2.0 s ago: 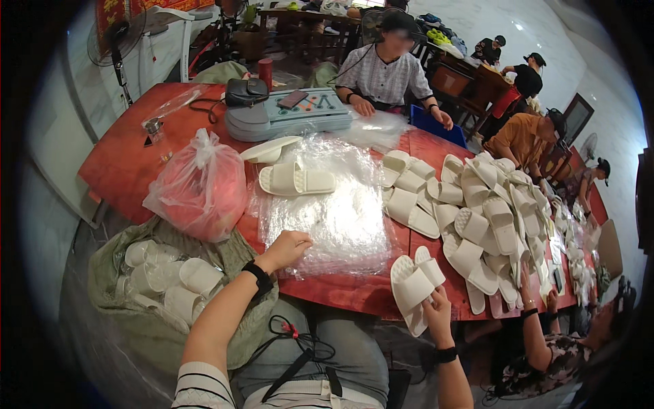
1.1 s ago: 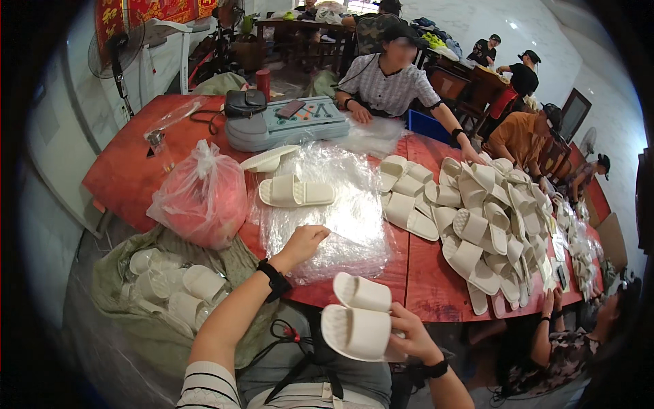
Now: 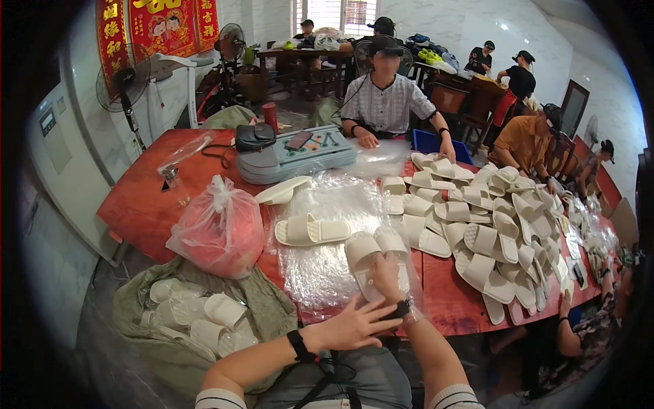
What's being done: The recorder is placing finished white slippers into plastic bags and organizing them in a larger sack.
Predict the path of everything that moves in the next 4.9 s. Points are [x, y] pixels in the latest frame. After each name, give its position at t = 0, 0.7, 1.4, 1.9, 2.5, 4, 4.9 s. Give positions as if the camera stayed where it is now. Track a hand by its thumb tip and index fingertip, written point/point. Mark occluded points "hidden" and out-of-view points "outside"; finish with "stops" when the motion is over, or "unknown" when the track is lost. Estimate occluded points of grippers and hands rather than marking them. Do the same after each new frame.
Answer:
pair of white slippers: [376, 262] [390, 276] [389, 278] [397, 288] [405, 283] [164, 347] [188, 335]
clear plastic bag: [378, 272] [396, 294] [397, 293] [398, 297] [405, 289] [165, 351] [189, 337]
large green woven sack: [199, 322] [199, 322] [199, 322] [199, 322] [199, 322] [163, 342] [203, 328]
left hand: [378, 338]/[396, 319] [334, 295]/[333, 271] [373, 323]/[377, 323] [350, 323]/[363, 316] [378, 311]/[386, 298] [140, 394]/[138, 393] [174, 375]/[176, 362]
right hand: [372, 264]/[377, 259] [385, 290]/[391, 273] [445, 313]/[450, 292] [434, 336]/[436, 301] [404, 337]/[410, 294] [182, 373]/[175, 369] [286, 373]/[274, 362]

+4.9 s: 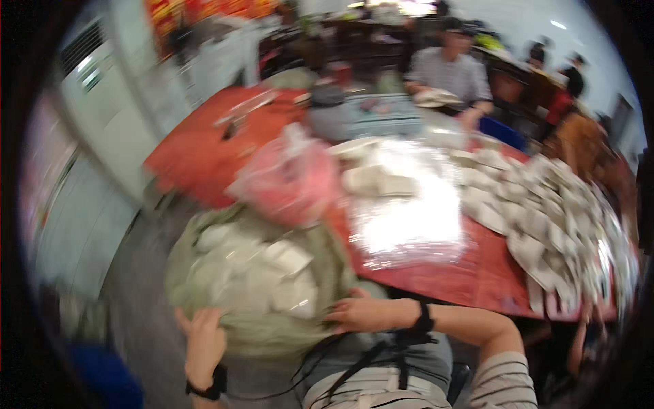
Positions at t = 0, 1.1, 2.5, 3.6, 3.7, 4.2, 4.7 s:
white slipper: hidden [569, 208] [563, 201] [485, 263] [480, 267] stops
white slipper: [485, 211] [485, 211] [485, 211] [485, 211] [485, 211] [488, 231] [496, 236]
left hand: [216, 331]/[221, 317] [380, 273]/[394, 244] [364, 279]/[368, 256] [366, 272]/[386, 248] [364, 272]/[380, 250] [369, 282]/[387, 256] unknown
right hand: [339, 332]/[327, 320] [555, 237]/[555, 230] [554, 215]/[560, 208] [498, 289]/[492, 274] [500, 268]/[494, 252] [486, 247]/[483, 231] [499, 239]/[497, 226]

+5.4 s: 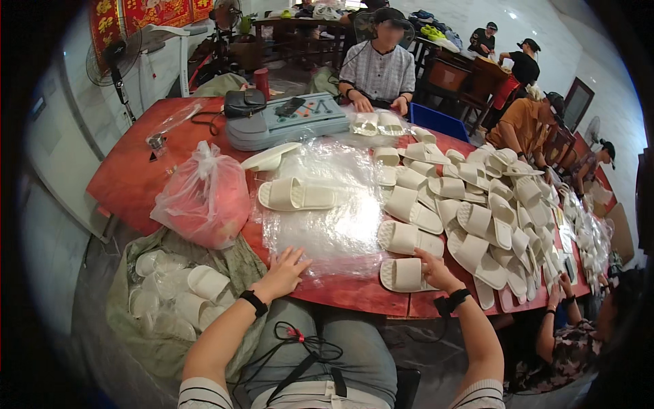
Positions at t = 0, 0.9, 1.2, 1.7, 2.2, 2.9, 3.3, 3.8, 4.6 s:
white slipper: [411, 275] [426, 271] [367, 314] [325, 293] [328, 302] [331, 272] [333, 254] [341, 254] [339, 250]
white slipper: [410, 239] [431, 253] [368, 279] [351, 269] [359, 272] [362, 252] [363, 239] [370, 240] [370, 237]
clear plastic bag: [325, 215] [327, 220] [326, 219] [324, 219] [328, 221] [337, 239] [346, 248] [358, 255] [361, 258]
white slipper: [296, 195] [296, 195] [296, 195] [296, 195] [296, 195] [296, 195] [296, 195] [298, 206] [294, 180]
left hand: [300, 284]/[310, 260] [298, 247]/[299, 249] [292, 232]/[296, 236] [305, 243]/[305, 239] [322, 245]/[323, 227] [341, 270]/[348, 259] [340, 292]/[354, 266] [285, 217]/[290, 207] [339, 293]/[333, 282]
right hand: [427, 274]/[413, 269] [433, 273]/[428, 264] [382, 316]/[370, 299] [333, 291]/[333, 284] [336, 296]/[336, 289] [338, 268]/[338, 257] [340, 256]/[343, 251] [344, 255]/[352, 251] [353, 271]/[351, 252]

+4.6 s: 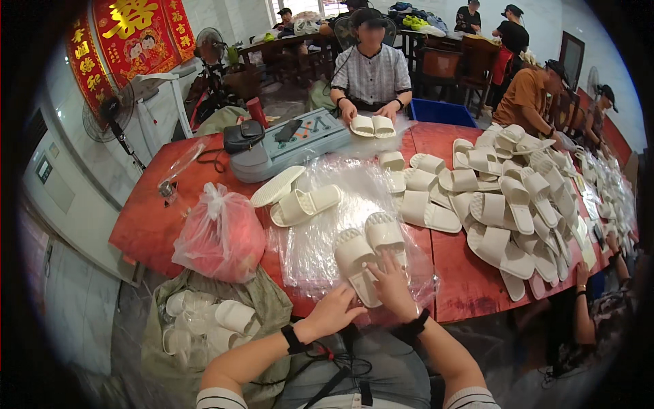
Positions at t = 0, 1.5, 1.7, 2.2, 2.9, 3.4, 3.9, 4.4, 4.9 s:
white slipper: [358, 266] [358, 269] [352, 274] [258, 272] [202, 340] stops
white slipper: [387, 247] [382, 257] [367, 263] [276, 243] [215, 319] stops
clear plastic bag: [381, 270] [369, 266] [361, 273] [276, 261] [206, 330] stops
left hand: [362, 309]/[354, 299] [339, 284]/[349, 274] [353, 296]/[364, 288] [303, 376]/[282, 341] [301, 391]/[294, 369] [323, 385]/[329, 370] [331, 385]/[337, 370] [332, 393]/[338, 382] [331, 394]/[337, 383]
right hand: [375, 284]/[370, 266] [420, 283]/[410, 251] [396, 297]/[375, 258] [321, 271]/[289, 251] [270, 347]/[234, 340] outside unknown

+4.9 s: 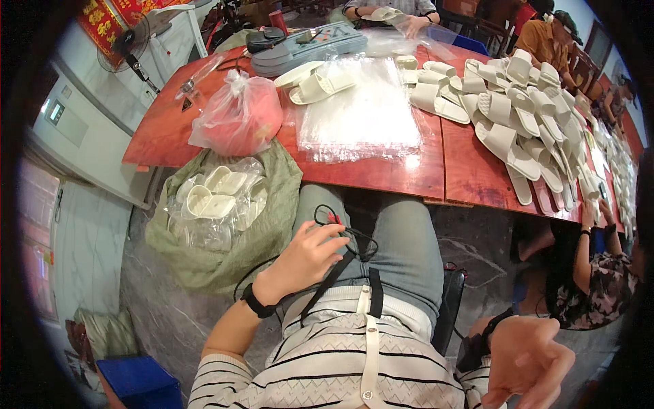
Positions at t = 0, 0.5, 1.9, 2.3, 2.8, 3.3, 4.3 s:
left hand: [337, 259]/[345, 242] [327, 267]/[333, 252] [356, 265]/[364, 253] [338, 247]/[346, 234] [281, 217]/[273, 180] [274, 223]/[264, 198] [270, 212]/[268, 205]
right hand: [489, 404]/outside [466, 368]/[481, 397] [489, 229]/[487, 215] [440, 260]/[434, 250] [437, 214]/[434, 201] [424, 214]/[424, 204] [437, 207]/[440, 191]

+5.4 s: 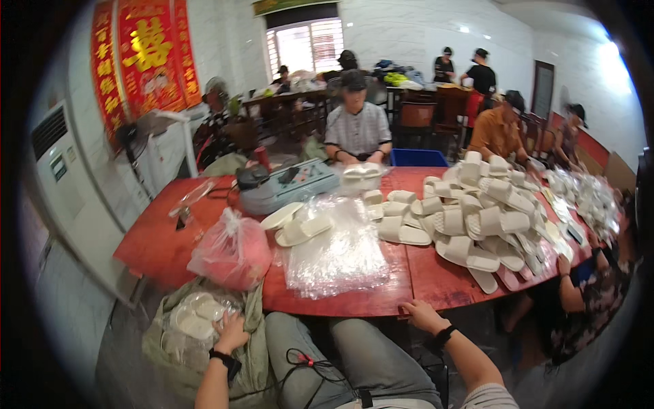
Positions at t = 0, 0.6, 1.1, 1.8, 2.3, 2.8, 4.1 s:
left hand: [247, 337]/[244, 323] [268, 352]/[251, 342] [265, 367]/[249, 361] [250, 342]/[253, 332] [258, 281]/[263, 277] [258, 272]/[266, 268] [404, 245]/[418, 260]
right hand: [406, 319]/[401, 307] [421, 329]/[423, 320] [423, 342]/[425, 337] [493, 373]/[494, 368] outside [464, 314]/[454, 321] [412, 196]/[414, 176]

